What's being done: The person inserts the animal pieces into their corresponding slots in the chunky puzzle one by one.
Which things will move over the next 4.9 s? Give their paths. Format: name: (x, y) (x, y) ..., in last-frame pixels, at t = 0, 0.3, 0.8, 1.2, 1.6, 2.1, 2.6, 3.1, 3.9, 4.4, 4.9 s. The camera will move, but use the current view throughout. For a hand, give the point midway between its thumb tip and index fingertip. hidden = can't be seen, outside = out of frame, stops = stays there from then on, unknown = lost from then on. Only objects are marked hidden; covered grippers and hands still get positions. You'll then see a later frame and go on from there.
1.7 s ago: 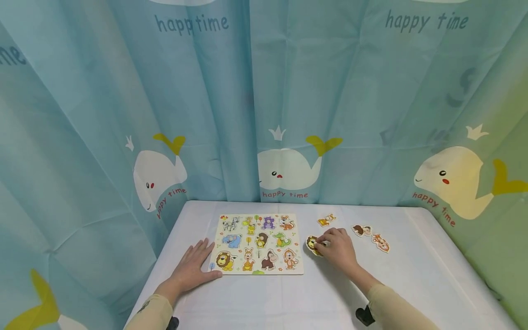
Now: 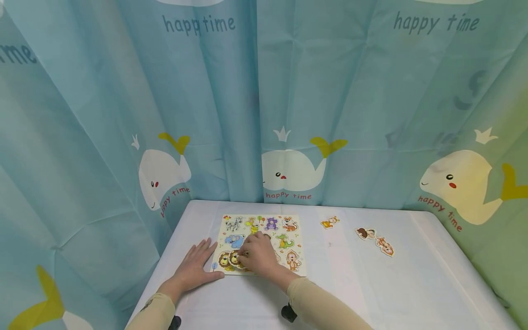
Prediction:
lion puzzle piece: (237, 259) (231, 261) stops
right hand: (238, 259) (232, 259) (227, 262) (227, 261) (226, 261) (226, 261) (226, 261) (226, 262) (234, 253) (252, 240) (275, 234)

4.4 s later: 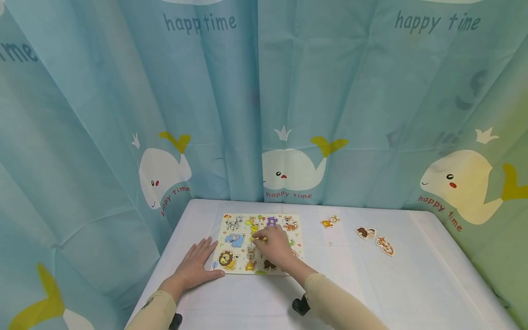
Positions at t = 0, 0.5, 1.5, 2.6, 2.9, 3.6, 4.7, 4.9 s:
right hand: (253, 240) (276, 233) (317, 226) (335, 224) stops

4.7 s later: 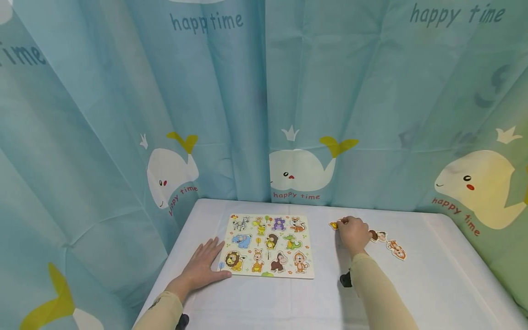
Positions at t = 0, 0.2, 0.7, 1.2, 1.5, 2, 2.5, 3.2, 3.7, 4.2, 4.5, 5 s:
orange kangaroo puzzle piece: (338, 224) (338, 224) (338, 223) (336, 222) (334, 220) (322, 221) (305, 229) (287, 239) (276, 244) (271, 249) (267, 252) (260, 258)
right hand: (341, 225) (342, 224) (342, 225) (341, 221) (337, 219) (324, 220) (307, 226) (286, 237) (276, 242) (271, 246) (266, 249) (258, 255)

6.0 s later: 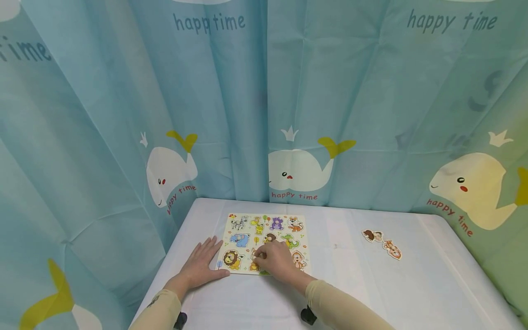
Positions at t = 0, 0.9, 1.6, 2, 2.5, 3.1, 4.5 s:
right hand: (253, 260) (254, 260) (254, 261) (254, 261) (254, 260) (256, 257) (319, 232)

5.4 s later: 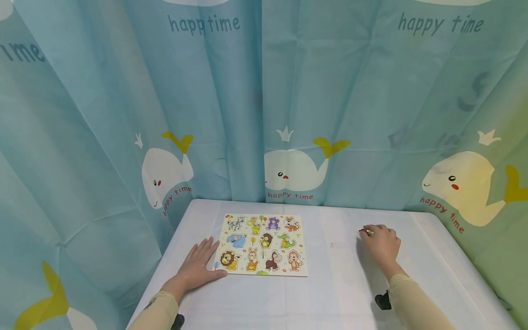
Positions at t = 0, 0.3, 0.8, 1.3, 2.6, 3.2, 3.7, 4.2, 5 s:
brown gorilla puzzle piece: (366, 232) (366, 232) (367, 234) (367, 234) (366, 234) (366, 234) (366, 233) (363, 229) (337, 227)
right hand: (365, 232) (374, 233) (374, 236) (374, 236) (374, 237) (375, 237) (375, 237) (369, 233) (341, 226)

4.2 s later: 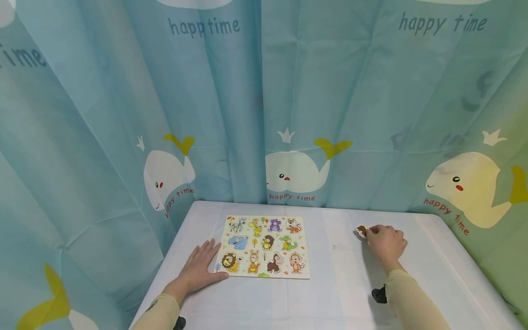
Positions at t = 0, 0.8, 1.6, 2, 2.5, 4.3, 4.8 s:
brown gorilla puzzle piece: (365, 231) (339, 228) (319, 234) (314, 238) (304, 245) (275, 263) (274, 263)
right hand: (372, 235) (344, 228) (323, 233) (316, 238) (307, 246) (277, 262) (275, 263)

